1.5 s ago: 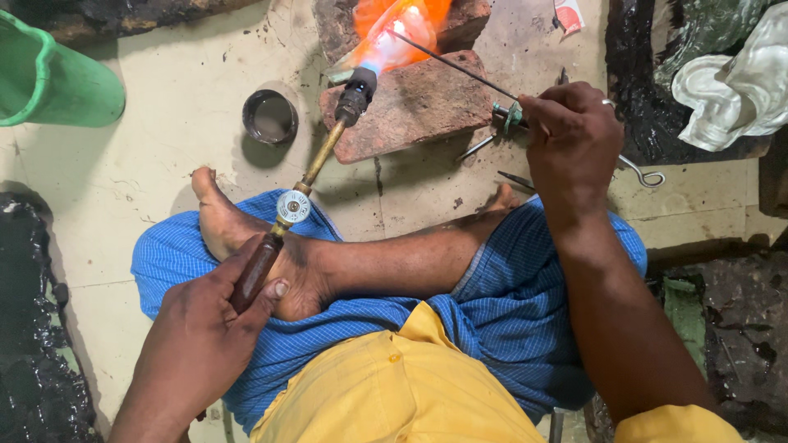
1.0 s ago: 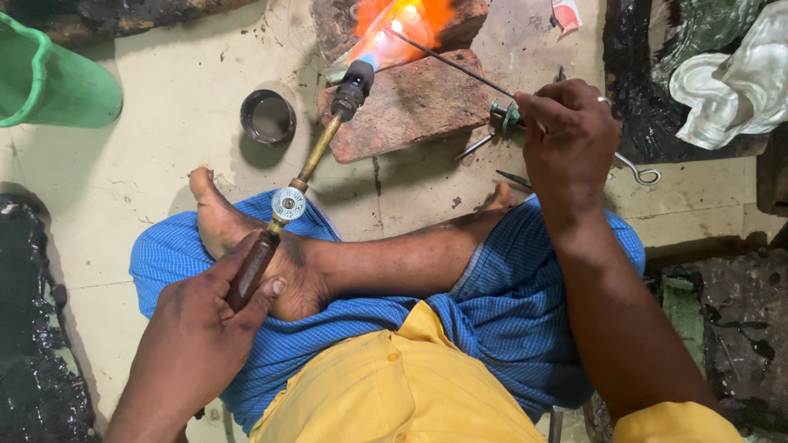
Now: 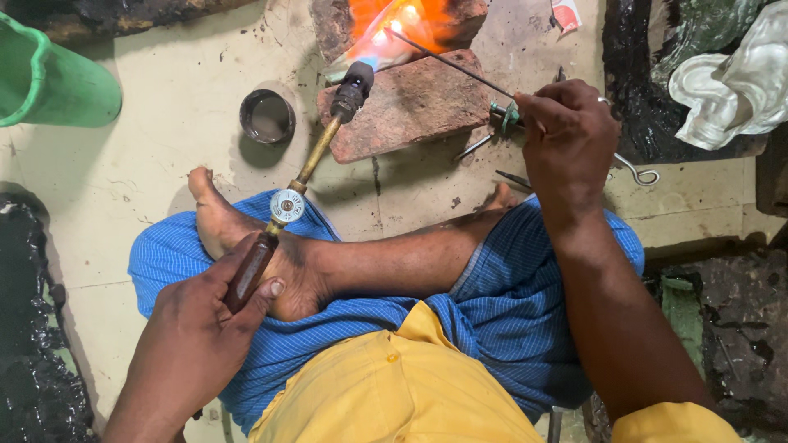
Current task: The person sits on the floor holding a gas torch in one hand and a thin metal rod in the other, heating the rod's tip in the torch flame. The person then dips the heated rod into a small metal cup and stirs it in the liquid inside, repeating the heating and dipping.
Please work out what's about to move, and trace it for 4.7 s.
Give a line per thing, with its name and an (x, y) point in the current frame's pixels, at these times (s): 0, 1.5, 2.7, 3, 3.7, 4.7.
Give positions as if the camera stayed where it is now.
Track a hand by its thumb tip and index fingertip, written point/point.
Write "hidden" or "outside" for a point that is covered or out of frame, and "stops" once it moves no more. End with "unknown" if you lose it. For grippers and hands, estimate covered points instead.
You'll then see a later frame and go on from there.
brass gas torch with brown handle: (298, 183) (297, 180) (274, 177) (299, 183) stops
left hand: (281, 283)/(255, 241) (280, 281)/(255, 243) (262, 286)/(238, 245) (281, 285)/(259, 239) (275, 289)/(263, 246) (281, 283)/(263, 239)

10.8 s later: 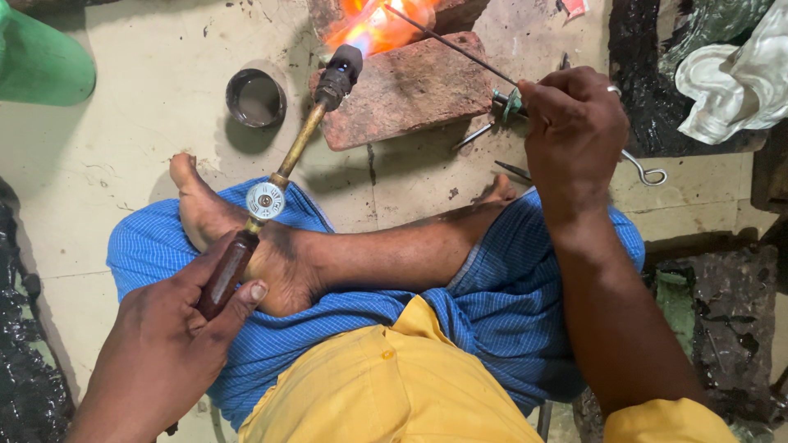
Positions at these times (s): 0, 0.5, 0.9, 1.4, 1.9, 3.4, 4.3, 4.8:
brass gas torch with brown handle: (280, 178) (282, 179) (281, 182) (269, 182) (185, 162) (260, 174) (194, 164) (120, 178)
thin metal rod with looped end: (516, 84) (513, 90) (513, 90) (513, 91) (527, 87) (524, 83) (550, 81) (492, 185)
left hand: (256, 292)/(237, 247) (258, 292)/(237, 247) (256, 294)/(236, 247) (248, 299)/(226, 251) (209, 285)/(179, 244) (248, 293)/(228, 242) (205, 294)/(187, 251) (163, 299)/(134, 248)
right hand: (532, 93)/(526, 94) (530, 97)/(523, 95) (531, 98)/(521, 99) (531, 98)/(521, 99) (543, 98)/(535, 92) (536, 89)/(531, 92) (559, 89)/(552, 83) (500, 222)/(497, 192)

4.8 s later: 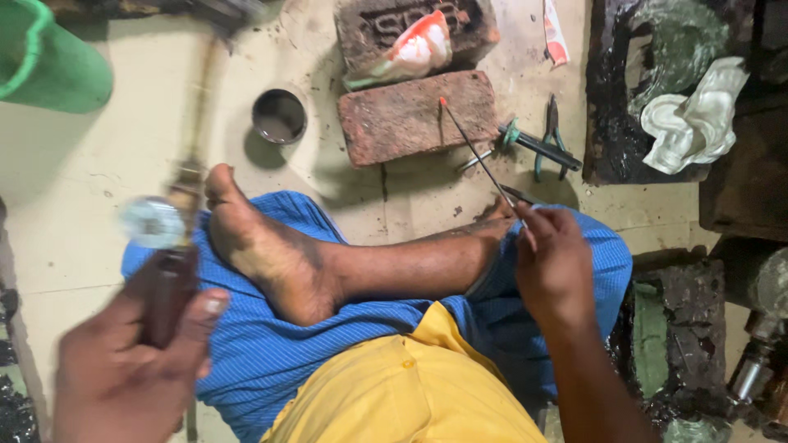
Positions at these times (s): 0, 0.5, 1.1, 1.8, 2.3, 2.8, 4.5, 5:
brass gas torch with brown handle: (187, 178) (385, 253) (213, 220) (148, 213) (151, 207) (151, 202) hidden (141, 184)
thin metal rod with looped end: (507, 201) (488, 206) stops
silver hand-shaped metal piece: (410, 55) (410, 55) (410, 55) (410, 55) (410, 55) (410, 55) (374, 50) (356, 38)
teal-handled pliers: (552, 133) (552, 133) (552, 133) (552, 133) (548, 122) (565, 109) (442, 23) outside
left hand: (222, 298)/(190, 248) (331, 340)/(322, 274) (203, 294)/(174, 257) (171, 279)/(160, 265) (181, 268)/(173, 258) (173, 266)/(168, 254) unknown
right hand: (522, 231)/(521, 205) (354, 328)/(343, 305) (512, 194)/(527, 154) (576, 126)/(580, 122) (541, 148)/(559, 143) (597, 109)/(576, 105) (450, 49)/(444, 24) outside

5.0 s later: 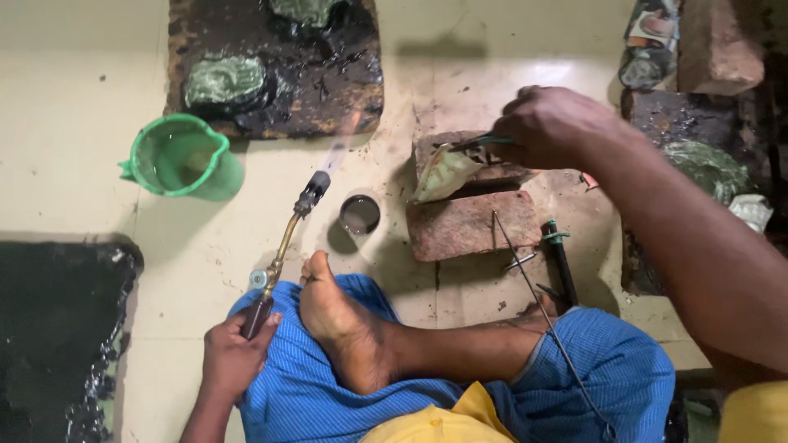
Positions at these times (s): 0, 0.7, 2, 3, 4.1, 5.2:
silver hand-shaped metal piece: (446, 172) (446, 209) (431, 208) (444, 173) stops
teal-handled pliers: (486, 140) (476, 285) (464, 290) (498, 189) (423, 300) (439, 298)
right hand: (495, 148)/(507, 144) (491, 298)/(478, 308) (471, 299)/(462, 305) (342, 232)/(319, 249) (432, 311)/(439, 305) (367, 294)/(356, 292)

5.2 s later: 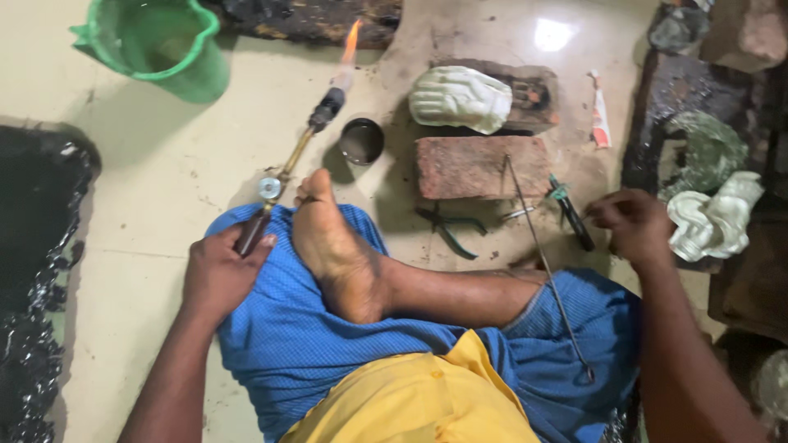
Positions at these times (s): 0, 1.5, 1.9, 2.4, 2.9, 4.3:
silver hand-shaped metal piece: (461, 100) (461, 100) (461, 100) (461, 100) (461, 100) (468, 128)
metal tweezers: hidden (392, 189) (456, 208) (452, 242) (530, 178) (510, 136)
left hand: (273, 238)/(260, 236) (264, 244)/(254, 244) (267, 243)/(257, 241) (271, 246)/(262, 252) (270, 243)/(261, 245) (274, 241)/(267, 249)
right hand: (378, 208)/(366, 205) (397, 210)/(399, 203) (458, 239)/(464, 226) (462, 280)/(466, 259) (532, 204)/(538, 196) (534, 150)/(525, 146)

